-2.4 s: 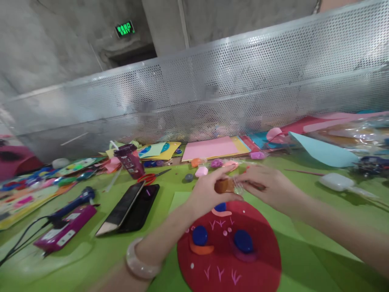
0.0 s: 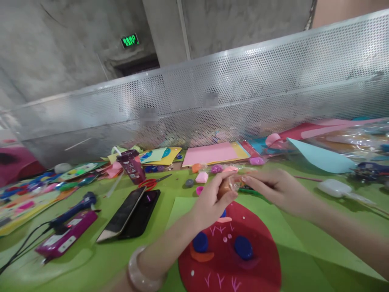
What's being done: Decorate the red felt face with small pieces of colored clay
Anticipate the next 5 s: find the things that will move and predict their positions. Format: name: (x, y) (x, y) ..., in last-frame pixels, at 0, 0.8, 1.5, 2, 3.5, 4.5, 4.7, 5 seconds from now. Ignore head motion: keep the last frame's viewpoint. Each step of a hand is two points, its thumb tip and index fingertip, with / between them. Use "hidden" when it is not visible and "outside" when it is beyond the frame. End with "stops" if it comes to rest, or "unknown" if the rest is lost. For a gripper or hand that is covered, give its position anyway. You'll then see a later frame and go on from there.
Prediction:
brown clay in clear plastic bag: (227, 187) (229, 197) (228, 190) (220, 187) (223, 186) hidden hidden hidden
left hand: (237, 190)/(236, 172) (243, 206)/(242, 185) (235, 186)/(238, 185) (223, 175)/(224, 174) (222, 172)/(223, 177) unknown
right hand: (243, 180)/(253, 196) (235, 193)/(247, 211) (244, 176)/(256, 193) (240, 175)/(236, 180) (234, 185)/(225, 177) (249, 165)/(245, 159) (251, 162)/(249, 156) (242, 170)/(241, 171)

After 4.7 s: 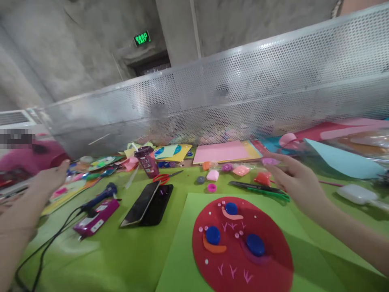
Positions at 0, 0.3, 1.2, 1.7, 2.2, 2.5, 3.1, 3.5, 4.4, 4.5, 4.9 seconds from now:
small piece of brown clay: hidden hidden (251, 184) (245, 183) (227, 184) (222, 183) hidden hidden hidden hidden hidden
right hand: (265, 164)/(263, 158) (256, 171)/(255, 172) (254, 181)/(244, 180) (253, 186)/(241, 178) (255, 184)/(248, 183) (255, 181)/(248, 182) (252, 183)/(246, 181) (252, 182)/(245, 181) (246, 185)/(241, 186) (246, 186)/(240, 187) (248, 185)/(242, 183)

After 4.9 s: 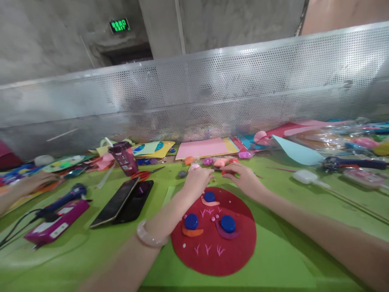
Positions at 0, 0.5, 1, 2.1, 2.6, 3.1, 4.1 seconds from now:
left hand: (213, 175)/(216, 174) (222, 174)/(223, 168) (223, 173)/(223, 172) (219, 170)/(221, 175) (219, 173)/(218, 173) (220, 173)/(219, 174) (217, 168)/(212, 171)
right hand: (225, 174)/(220, 172) (223, 175)/(217, 171) (226, 170)/(222, 174) (228, 172)/(222, 176) (226, 173)/(224, 174) (226, 174)/(224, 174) (229, 176)/(230, 180)

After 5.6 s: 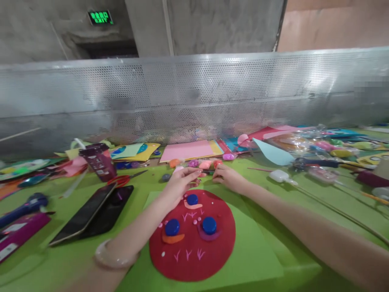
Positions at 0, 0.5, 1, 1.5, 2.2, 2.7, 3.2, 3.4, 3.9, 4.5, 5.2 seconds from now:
right hand: (211, 178)/(212, 178) (214, 177)/(205, 172) (215, 179)/(204, 171) (214, 179)/(204, 174) (208, 172)/(202, 169) (206, 175)/(202, 177) (206, 175)/(202, 177) (206, 175)/(202, 178) (207, 173)/(204, 175) (208, 175)/(202, 175) (210, 176)/(206, 179)

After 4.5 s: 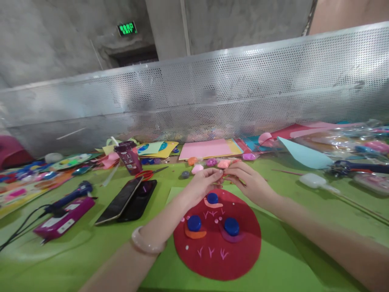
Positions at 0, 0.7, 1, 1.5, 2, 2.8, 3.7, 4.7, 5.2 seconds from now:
small piece of brown clay: (224, 171) (226, 173) (226, 173) (226, 171) (225, 172) (219, 168) (209, 162) (206, 171) (204, 169)
left hand: (223, 172)/(222, 175) (224, 174)/(222, 177) (225, 174)/(222, 176) (223, 173)/(223, 173) (225, 175)/(225, 177) (220, 168)/(217, 171) (212, 159)/(209, 163) (205, 169)/(206, 171) (204, 167)/(204, 169)
right hand: (229, 175)/(223, 175) (231, 177)/(228, 179) (234, 177)/(229, 177) (233, 175)/(231, 177) (230, 175)/(228, 171) (234, 170)/(230, 173) (235, 175)/(237, 178) stops

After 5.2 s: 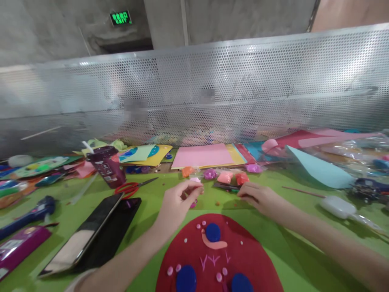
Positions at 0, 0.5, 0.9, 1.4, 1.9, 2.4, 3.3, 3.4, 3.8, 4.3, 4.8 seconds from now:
small piece of brown clay: (202, 191) (204, 195) (209, 197) (227, 218) (231, 220) (230, 220) (230, 216) (230, 216) (231, 214) (231, 214) (224, 208)
left hand: (202, 189)/(202, 189) (203, 192)/(205, 191) (209, 194)/(212, 193) (228, 214)/(230, 218) (232, 221)/(231, 218) (231, 217)/(231, 222) (228, 213)/(228, 215) (229, 213)/(228, 215) (229, 213)/(227, 216) (229, 212)/(227, 213) (222, 207)/(221, 210)
right hand: (241, 196)/(240, 202) (238, 201)/(238, 207) (244, 187)/(237, 189) (237, 225)/(228, 221) (239, 221)/(231, 220) (238, 226)/(229, 225) (240, 217)/(235, 219) (240, 217)/(234, 219) (237, 220)/(239, 224) (238, 219)/(236, 220) (237, 211)/(238, 209)

